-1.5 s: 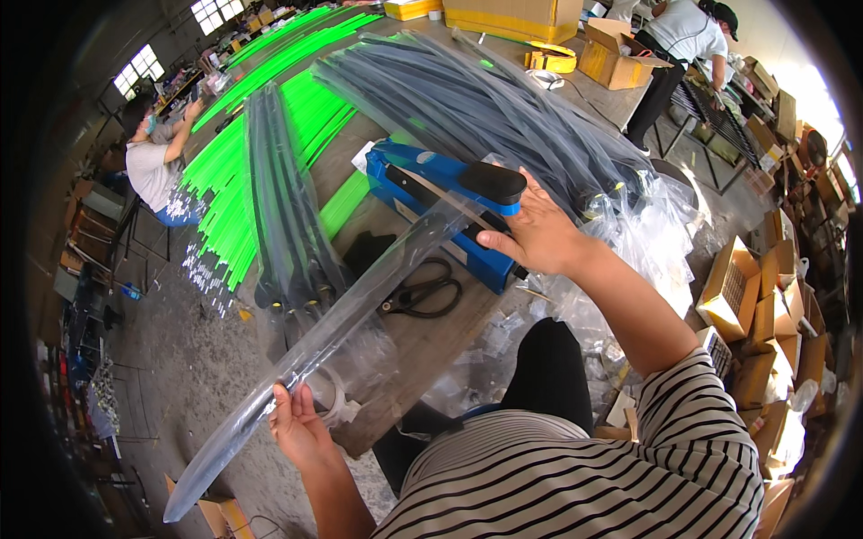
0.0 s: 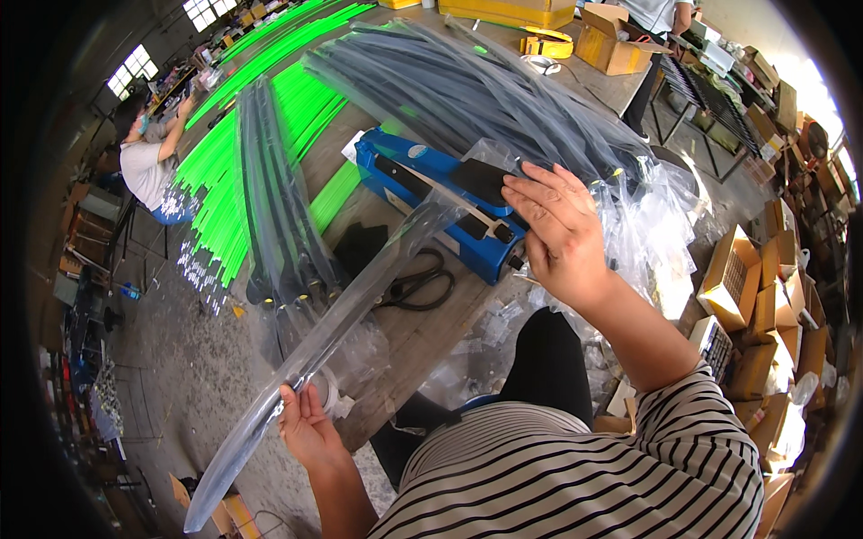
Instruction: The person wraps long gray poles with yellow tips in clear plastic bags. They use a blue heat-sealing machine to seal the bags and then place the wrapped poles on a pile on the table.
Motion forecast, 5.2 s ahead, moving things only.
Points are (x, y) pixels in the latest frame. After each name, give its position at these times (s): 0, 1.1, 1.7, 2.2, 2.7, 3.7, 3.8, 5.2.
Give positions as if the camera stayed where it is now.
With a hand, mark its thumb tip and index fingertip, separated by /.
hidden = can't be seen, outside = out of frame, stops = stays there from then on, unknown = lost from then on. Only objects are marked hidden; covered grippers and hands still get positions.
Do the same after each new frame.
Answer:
gray pole in clear plastic bag: (328, 331) (347, 317) (329, 338) (338, 399) (514, 36) hidden hidden hidden
left hand: (280, 391)/(289, 386) (281, 398)/(290, 393) (272, 404)/(282, 397) (243, 428)/(239, 429) (296, 418)/(304, 406) (337, 313)/(317, 314) (346, 307)/(325, 312) (248, 298)/(262, 293)
right hand: (538, 220)/(513, 193) (530, 231)/(515, 229) (560, 255)/(544, 226) (463, 392)/(407, 367) (637, 174)/(618, 114) (482, 322)/(467, 315) (471, 328)/(456, 322) (529, 357)/(511, 327)

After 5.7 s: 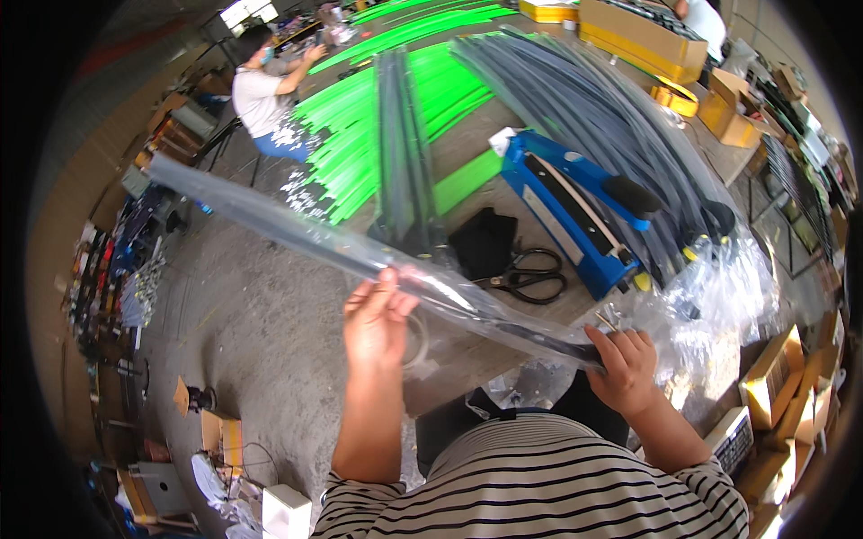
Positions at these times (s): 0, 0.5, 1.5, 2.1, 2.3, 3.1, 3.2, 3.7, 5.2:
gray pole in clear plastic bag: (391, 267) (421, 296) (444, 310) (439, 290) (438, 283) stops
left hand: (384, 275)/(389, 272) (261, 303)/(273, 293) (272, 318)/(285, 310) (305, 327)/(314, 321) (330, 326)/(335, 321) (355, 326)/(358, 321) (355, 327)/(358, 321) (361, 329)/(364, 323) (370, 329)/(371, 323)
right hand: (593, 369)/(593, 327) (666, 302)/(660, 299) (693, 270)/(679, 274) (636, 204)/(632, 210) (624, 176)/(621, 180) (619, 222)/(638, 193) (602, 244)/(624, 211) (576, 261)/(593, 207) (653, 263)/(641, 254)

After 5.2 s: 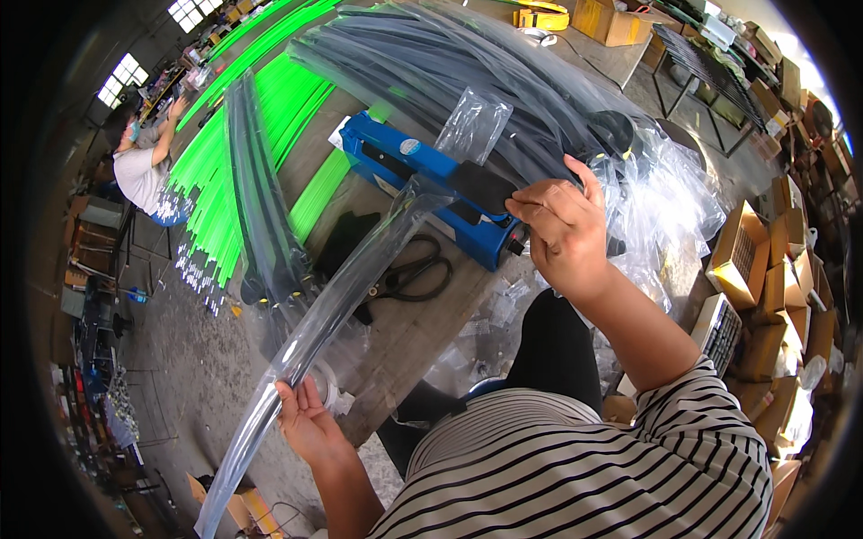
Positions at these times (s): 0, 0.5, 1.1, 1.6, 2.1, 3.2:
gray pole in clear plastic bag: (328, 310) (329, 309) (305, 333) (247, 403) (499, 30) hidden
left hand: (278, 386)/(280, 377) (278, 387)/(281, 377) (250, 413)/(255, 405) (191, 422)/(192, 390) (257, 318)/(246, 322) (289, 318)/(290, 308)
right hand: (540, 212)/(519, 209) (536, 215)/(519, 208) (544, 262)/(523, 231) (474, 384)/(419, 354) (613, 98)/(611, 73) (472, 334)/(464, 303)

